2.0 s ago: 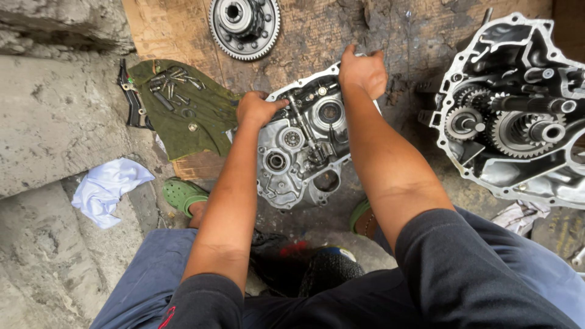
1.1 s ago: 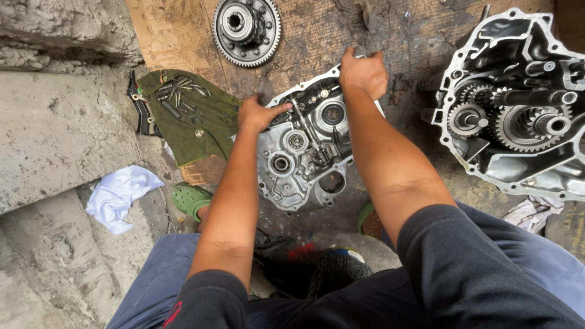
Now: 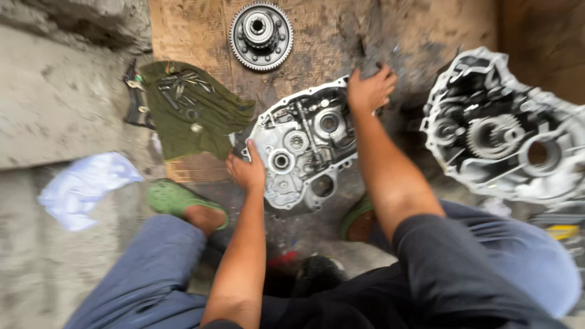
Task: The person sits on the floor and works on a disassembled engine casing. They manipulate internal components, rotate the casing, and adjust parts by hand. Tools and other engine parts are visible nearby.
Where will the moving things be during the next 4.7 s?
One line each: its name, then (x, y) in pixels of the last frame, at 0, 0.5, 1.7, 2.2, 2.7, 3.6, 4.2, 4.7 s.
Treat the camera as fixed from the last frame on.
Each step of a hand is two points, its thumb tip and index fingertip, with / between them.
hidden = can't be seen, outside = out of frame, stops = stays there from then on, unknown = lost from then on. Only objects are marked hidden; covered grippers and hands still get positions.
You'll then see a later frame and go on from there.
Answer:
left hand: (253, 137)/(227, 144) (272, 142)/(244, 148) (269, 146)/(242, 152) (267, 147)/(238, 153) (260, 151)/(238, 153) (263, 149)/(240, 152) (261, 147)/(238, 151) (257, 138)/(234, 141)
right hand: (355, 67)/(378, 62) (289, 101)/(295, 100) (285, 105)/(297, 110) (285, 107)/(295, 110) (288, 111)/(297, 112) (289, 109)/(299, 112) (286, 108)/(295, 110) (356, 106)/(360, 105)

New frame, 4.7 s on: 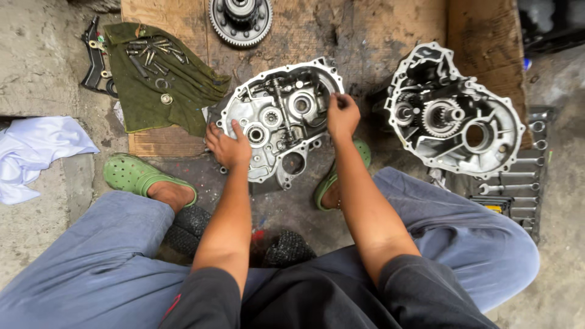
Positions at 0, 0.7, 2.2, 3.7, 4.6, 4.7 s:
silver casing half with bearings and selector shaft: (281, 119) (279, 115) (280, 122) (278, 99) (286, 95) (286, 93)
left hand: (232, 113)/(207, 115) (211, 159)/(227, 172) (210, 172)/(231, 175) (204, 126)/(190, 147) (266, 93)/(232, 69) (280, 82)/(247, 49)
right hand: (329, 90)/(333, 90) (304, 137)/(308, 142) (282, 147)/(309, 156) (270, 123)/(276, 142) (331, 109)/(352, 106) (339, 100)/(360, 99)

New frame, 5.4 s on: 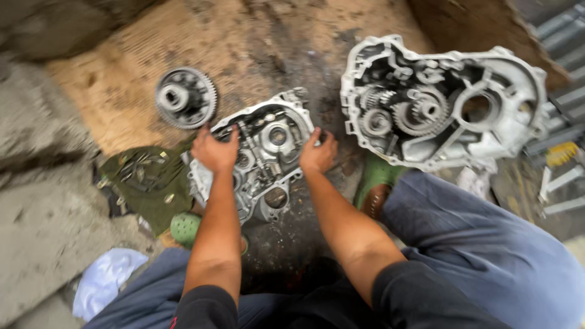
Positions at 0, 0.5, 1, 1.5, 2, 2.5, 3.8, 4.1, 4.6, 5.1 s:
silver casing half with bearings and selector shaft: (256, 153) (257, 156) (256, 156) (255, 155) (255, 156) (256, 156) (249, 152) (250, 151) (251, 148) (248, 139)
left hand: (236, 121)/(205, 115) (234, 127)/(214, 120) (236, 122)/(221, 114) (243, 124)/(214, 118) (238, 123)/(209, 121) (254, 133)/(195, 118) (258, 180)/(255, 169) (255, 180)/(259, 173) (239, 176)/(244, 181) (224, 177)/(226, 169)
right hand: (318, 123)/(326, 128) (319, 123)/(323, 128) (317, 121)/(323, 127) (317, 123)/(322, 128) (317, 125)/(321, 128) (317, 125)/(322, 129) (312, 122)/(316, 127) (313, 122)/(317, 127) (292, 121)/(325, 121) unknown

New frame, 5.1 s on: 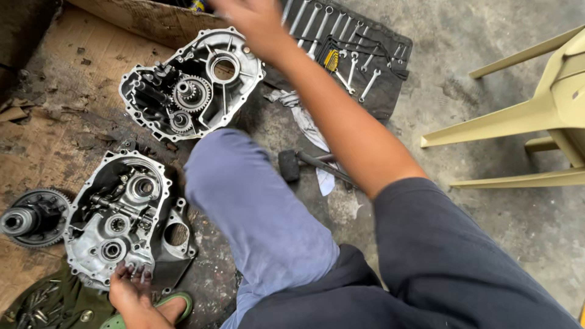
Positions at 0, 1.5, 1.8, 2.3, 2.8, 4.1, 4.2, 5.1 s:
silver casing half with bearings and selector shaft: (123, 219) (109, 226) (45, 261) (106, 232) (126, 224) (127, 224) (126, 224) (122, 229)
slim metal hand tool: hidden hidden (98, 157) (126, 215) (161, 192) hidden hidden (152, 213)
left hand: (120, 264)/(122, 257) (74, 263)/(69, 258) (33, 261)/(4, 245) (124, 275)/(126, 276) (147, 257)/(147, 258) (160, 239)/(162, 240) (163, 230)/(163, 232) (187, 211)/(155, 213)

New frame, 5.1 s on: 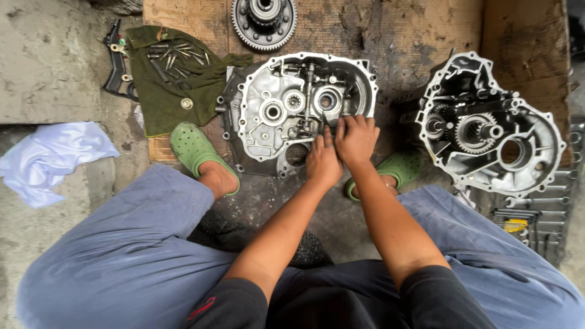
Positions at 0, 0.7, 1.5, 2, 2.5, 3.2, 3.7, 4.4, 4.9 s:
slim metal hand tool: (324, 123) (325, 122) (321, 131) (313, 112) (317, 116) (319, 112) (312, 120) (337, 129) hidden
left hand: (339, 156)/(324, 126) (330, 139)/(328, 135) (272, 134)/(260, 121) (287, 152)/(248, 120) (290, 156)/(251, 122) (290, 155)/(250, 121) (290, 155)/(249, 121) (273, 134)/(269, 131) (285, 136)/(276, 135)
right hand: (338, 121)/(342, 123) (332, 131)/(333, 127) (326, 137)/(330, 132) (323, 118)/(316, 111) (322, 122)/(323, 116) (324, 118)/(324, 111) (313, 122)/(313, 116) (331, 126)/(333, 123) (336, 115)/(338, 109)

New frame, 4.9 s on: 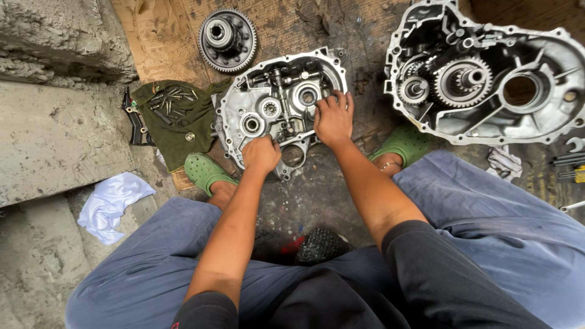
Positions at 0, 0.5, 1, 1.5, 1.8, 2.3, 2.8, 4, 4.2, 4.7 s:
left hand: (276, 144)/(269, 145) (277, 145)/(271, 148) (280, 142)/(271, 143) (276, 142)/(268, 145) (272, 141)/(269, 134) (268, 128)/(270, 124) (275, 123)/(277, 124) (261, 136)/(260, 132) (264, 134)/(264, 130) (275, 125)/(273, 127)

